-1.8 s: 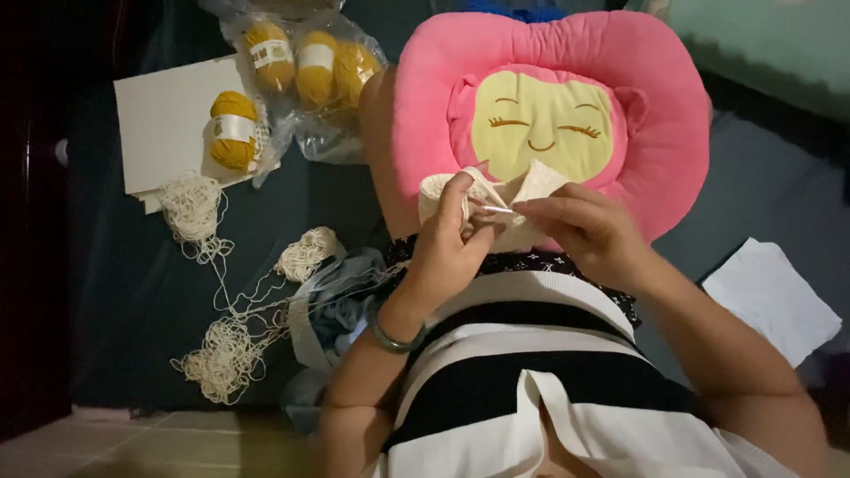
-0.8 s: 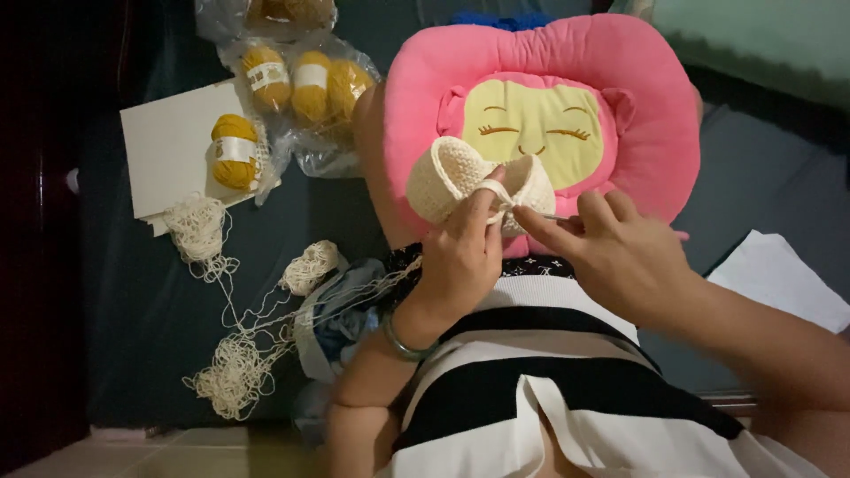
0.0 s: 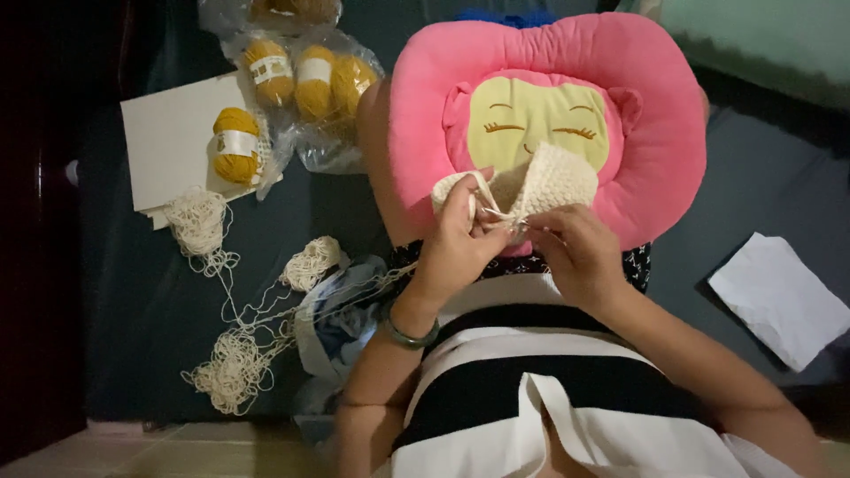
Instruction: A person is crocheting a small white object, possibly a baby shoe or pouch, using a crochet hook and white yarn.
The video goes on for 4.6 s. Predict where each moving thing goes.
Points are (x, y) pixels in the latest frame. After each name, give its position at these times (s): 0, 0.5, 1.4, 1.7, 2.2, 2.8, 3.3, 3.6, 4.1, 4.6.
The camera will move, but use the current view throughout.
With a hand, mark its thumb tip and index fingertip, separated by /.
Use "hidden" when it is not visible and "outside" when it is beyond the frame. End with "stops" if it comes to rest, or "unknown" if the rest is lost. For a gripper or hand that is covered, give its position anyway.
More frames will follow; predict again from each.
white crocheted piece: (529, 190) (524, 199) (558, 198) (543, 239) (556, 267) (562, 270) stops
crochet hook with pink handle: (523, 224) (566, 226) (537, 227) (549, 242) (580, 237) (602, 248) stops
left hand: (508, 232)/(490, 174) (506, 224)/(520, 198) (532, 245)/(526, 187) (538, 244)/(529, 183) (536, 261)/(526, 241) (529, 269)/(519, 257) (534, 269)/(528, 259) (533, 266)/(529, 259) (541, 268)/(600, 194) (546, 271)/(533, 262)
right hand: (528, 230)/(530, 220) (594, 232)/(577, 235) (551, 242)/(545, 213) (574, 248)/(558, 239) (612, 254)/(584, 240) (618, 247)/(626, 250) (614, 252)/(610, 248) (623, 244)/(613, 244) (629, 245)/(612, 242) (631, 244)/(619, 243)

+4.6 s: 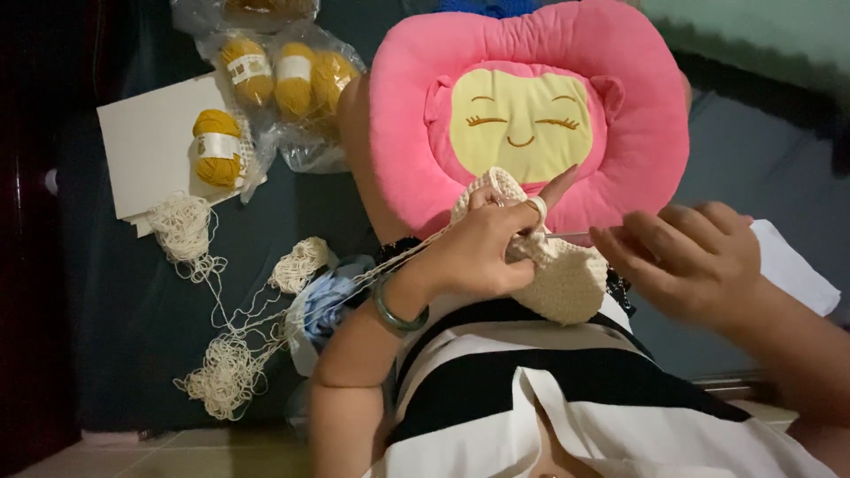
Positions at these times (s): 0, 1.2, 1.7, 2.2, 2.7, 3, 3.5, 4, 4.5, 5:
white crocheted piece: (547, 263) (527, 240) (528, 239) (549, 167) (536, 223) (553, 188) (556, 206) (545, 258) (549, 266) (550, 270)
crochet hook with pink handle: (584, 235) (536, 218) (576, 215) (531, 188) (572, 213) (548, 216) (556, 225) (564, 223) (584, 225) (608, 240)
left hand: (531, 263)/(516, 255) (520, 245)/(518, 229) (515, 234)/(535, 184) (518, 199)/(474, 119) (516, 215)/(519, 206) (524, 226)/(532, 213) (536, 223)/(547, 166) (524, 243)/(524, 235) (530, 247)/(516, 249) (532, 258)/(532, 265)
right hand: (614, 233)/(601, 233) (569, 232)/(534, 212) (599, 220)/(544, 213) (544, 200)/(539, 184) (613, 220)/(588, 221) (566, 232)/(539, 199) (558, 230)/(560, 212) (591, 231)/(572, 220) (606, 221)/(599, 226) (644, 227)/(623, 237)

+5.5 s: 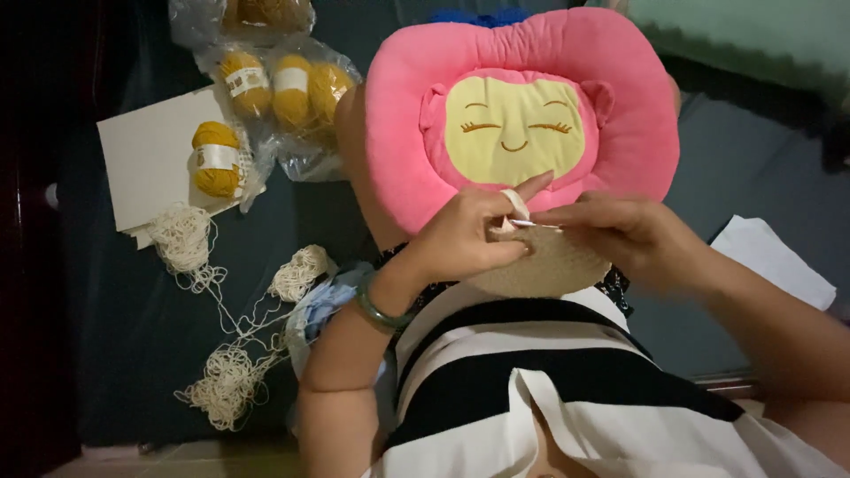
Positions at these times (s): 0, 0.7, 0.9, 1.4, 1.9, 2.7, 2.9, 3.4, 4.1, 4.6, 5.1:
white crocheted piece: (538, 260) (527, 235) (538, 215) (527, 244) (553, 196) (538, 251) (540, 258) (544, 269) (546, 256) (528, 236) (512, 167)
crochet hook with pink handle: (547, 226) (574, 218) (571, 216) (562, 210) (559, 223) (565, 217) (573, 218) (578, 217) (562, 230) (567, 218) (571, 214)
left hand: (527, 250)/(518, 246) (510, 227)/(527, 211) (526, 215)/(543, 163) (517, 225)/(519, 207) (516, 223)/(540, 210) (533, 239)/(526, 224) (529, 243)/(510, 235) (500, 242)/(502, 237) (522, 247)/(505, 227) (516, 231)/(520, 230) (526, 196)/(542, 161)
right hand: (577, 230)/(538, 217) (592, 219)/(534, 208) (573, 224)/(542, 209) (601, 214)/(571, 206) (583, 231)/(565, 209) (594, 221)/(575, 215) (610, 218)/(584, 217) (605, 199)/(593, 211) (585, 234)/(541, 222) (620, 218)/(549, 219) (578, 208)/(545, 191)

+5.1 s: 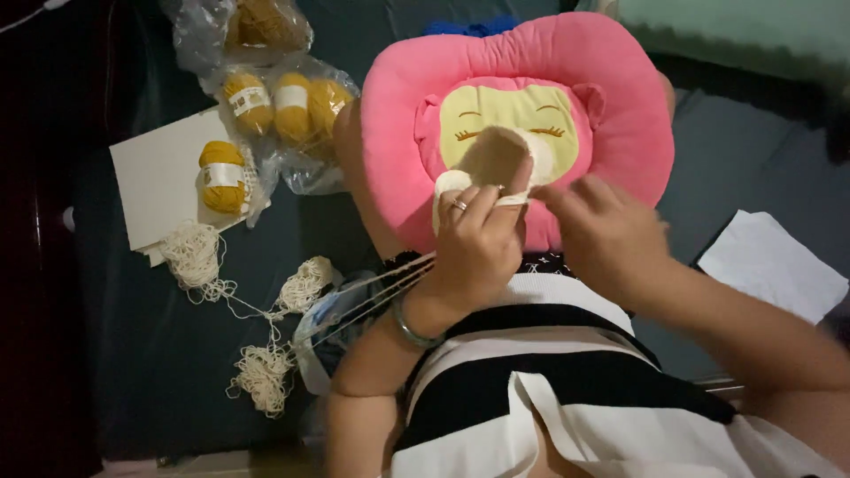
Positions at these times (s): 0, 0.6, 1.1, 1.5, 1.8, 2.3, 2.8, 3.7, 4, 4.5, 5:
white crocheted piece: (502, 173) (521, 233) (545, 199) (531, 244) (531, 259) (532, 272) (536, 262) (531, 246) (516, 187) (522, 234) (528, 182)
crochet hook with pink handle: (565, 216) (570, 211) (553, 212) (553, 214) (565, 216) (576, 224) (566, 231) (568, 225) (568, 215) (540, 208) (552, 223)
left hand: (518, 201)/(531, 165) (514, 232)/(523, 208) (538, 218)/(540, 162) (521, 237)/(516, 221) (509, 249)/(501, 235) (511, 256)/(498, 247) (525, 251)/(514, 246) (509, 231)/(513, 233) (504, 213)/(528, 174) (512, 232)/(507, 219) (514, 222)/(521, 228)
right hand: (573, 210)/(539, 194) (596, 221)/(573, 219) (564, 221)/(549, 197) (573, 216)/(564, 212) (600, 222)/(575, 214) (594, 209)/(586, 221) (600, 236)/(581, 218) (619, 232)/(538, 224) (591, 238)/(532, 208) (577, 216)/(549, 207) (573, 239)/(550, 208)

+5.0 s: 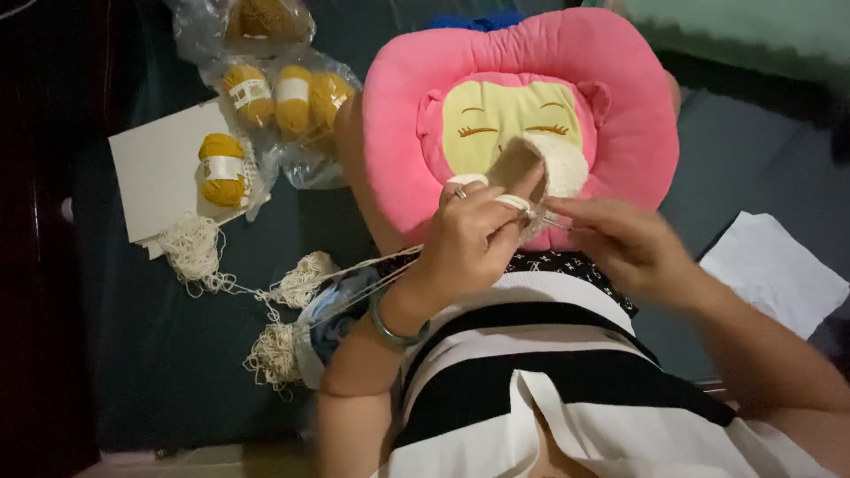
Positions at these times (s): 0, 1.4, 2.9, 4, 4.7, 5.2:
white crocheted piece: (531, 179) (546, 262) (537, 195) (531, 244) (536, 226) (546, 219)
crochet hook with pink handle: (555, 222) (581, 226) (552, 199) (546, 226) (555, 238) (548, 233)
left hand: (517, 220)/(523, 226) (510, 251)/(494, 248) (535, 210)/(522, 161) (522, 239)/(506, 238) (495, 239)/(563, 207) (552, 242)/(548, 185)
right hand: (575, 238)/(553, 207) (597, 206)/(602, 218) (568, 213)/(556, 191) (607, 227)/(552, 228) (647, 245)/(569, 241) (564, 249)/(548, 213)

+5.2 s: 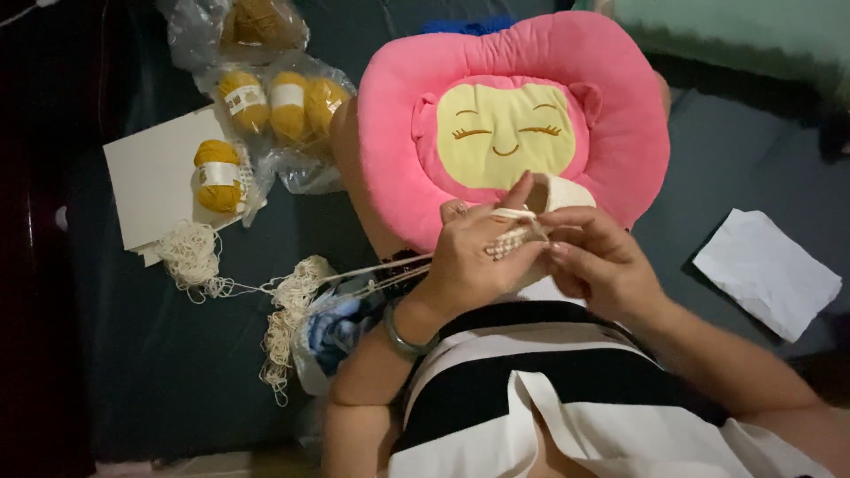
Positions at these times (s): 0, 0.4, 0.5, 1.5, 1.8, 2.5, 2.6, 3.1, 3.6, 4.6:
white crocheted piece: (539, 219) (526, 251) (525, 251) (535, 267) (534, 267) (533, 267) (532, 267) (533, 268) (522, 263) (533, 268)
crochet hook with pink handle: (542, 234) (548, 225) (552, 225) (574, 245) (571, 244) (566, 240) (565, 242) (578, 251) (553, 236) (575, 254)
left hand: (547, 242)/(541, 186) (528, 253)/(517, 230) (531, 258)/(519, 231) (518, 274)/(505, 269) (520, 272)/(512, 270) (525, 269)/(530, 260) (518, 269)/(518, 260) (508, 268)/(509, 274) (509, 268)/(535, 245) (512, 280)/(524, 274)
right hand: (558, 249)/(541, 213) (570, 228)/(556, 213) (576, 229)/(554, 211) (616, 235)/(588, 236) (641, 226)/(587, 235) (617, 239)/(580, 237) (614, 244)/(580, 239) (611, 255)/(594, 244) (574, 240)/(556, 234) (603, 254)/(591, 251)

